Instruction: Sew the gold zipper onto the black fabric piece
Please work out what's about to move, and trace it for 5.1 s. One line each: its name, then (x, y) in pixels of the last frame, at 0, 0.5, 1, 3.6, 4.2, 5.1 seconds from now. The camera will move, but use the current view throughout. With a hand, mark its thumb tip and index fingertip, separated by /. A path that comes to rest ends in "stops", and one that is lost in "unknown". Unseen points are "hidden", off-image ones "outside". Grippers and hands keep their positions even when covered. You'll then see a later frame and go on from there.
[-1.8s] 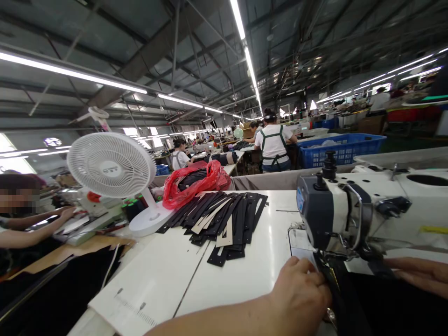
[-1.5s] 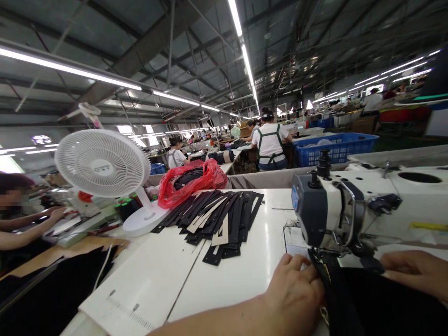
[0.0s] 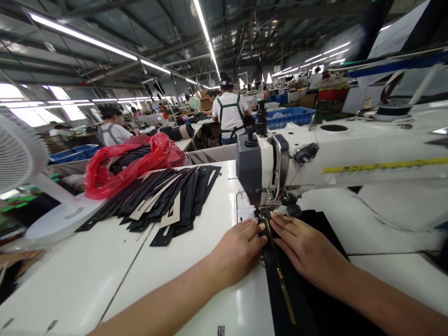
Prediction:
black fabric piece with gold zipper: (305, 285) (301, 281) (313, 268) (313, 266) (311, 263) (315, 273)
left hand: (265, 247)/(271, 243) (261, 252)/(269, 238) (274, 265)/(280, 250) (273, 281)/(287, 275) (275, 283)/(273, 264) (278, 308)/(279, 306)
right hand: (280, 236)/(269, 221) (286, 238)/(273, 227) outside/(291, 316) (308, 335)/(290, 308) (298, 277)/(301, 296) (322, 203)/(328, 209)

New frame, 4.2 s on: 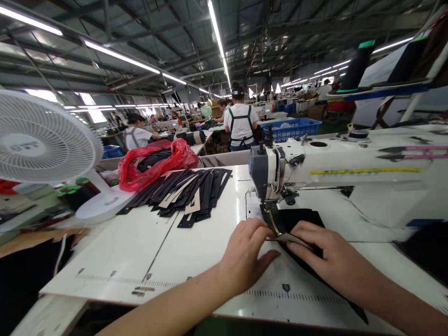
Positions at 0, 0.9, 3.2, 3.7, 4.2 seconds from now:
black fabric piece with gold zipper: (300, 235) (306, 251) (303, 238) (304, 242) (300, 237)
left hand: (275, 251)/(273, 237) (276, 265)/(277, 270) (267, 243)/(275, 231) (275, 243)/(277, 228) (281, 260)/(278, 229)
right hand: (290, 241)/(291, 256) (316, 202)/(321, 207) unknown

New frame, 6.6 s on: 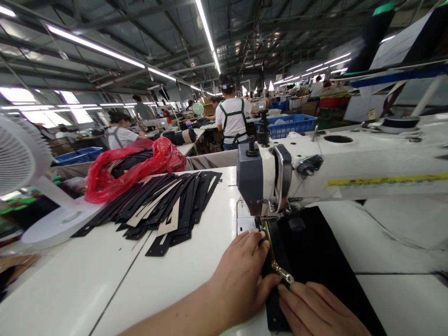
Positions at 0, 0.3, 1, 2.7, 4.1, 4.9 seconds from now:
black fabric piece with gold zipper: (308, 261) (305, 255) (299, 239) (294, 250) (293, 229) (290, 229)
left hand: (276, 277)/(273, 243) (271, 267)/(273, 248) (262, 252)/(271, 245) (268, 250)/(275, 254) (263, 245)/(268, 240) (265, 245)/(265, 246)

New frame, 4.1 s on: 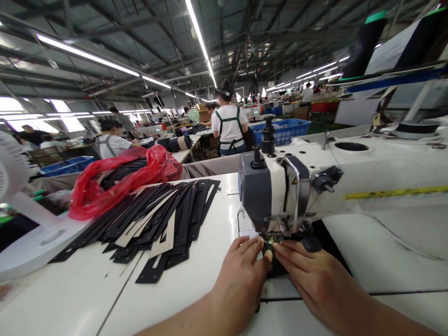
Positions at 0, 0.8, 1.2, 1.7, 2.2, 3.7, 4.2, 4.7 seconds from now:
black fabric piece with gold zipper: (302, 245) (300, 244) (299, 241) (297, 239) (293, 235) (294, 237) (299, 234) (303, 230)
left hand: (270, 264)/(275, 257) (272, 264)/(273, 265) (269, 256)/(271, 258) (268, 252)/(270, 258) (268, 252)/(269, 256) (265, 251)/(268, 254) (267, 253)/(267, 251) (278, 258)/(270, 251)
right hand: (292, 263)/(270, 258) (290, 261)/(274, 254) (285, 251)/(272, 249) (284, 249)/(271, 247) (289, 250)/(270, 244) (284, 249)/(270, 247) (316, 226)/(324, 233) (311, 214)/(307, 219)

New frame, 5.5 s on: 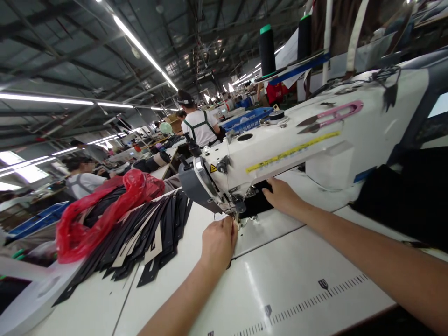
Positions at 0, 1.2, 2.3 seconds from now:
black fabric piece with gold zipper: (255, 202) (255, 205) (266, 216)
right hand: (260, 188)/(265, 189) (247, 219)/(239, 219) (247, 246)/(248, 231)

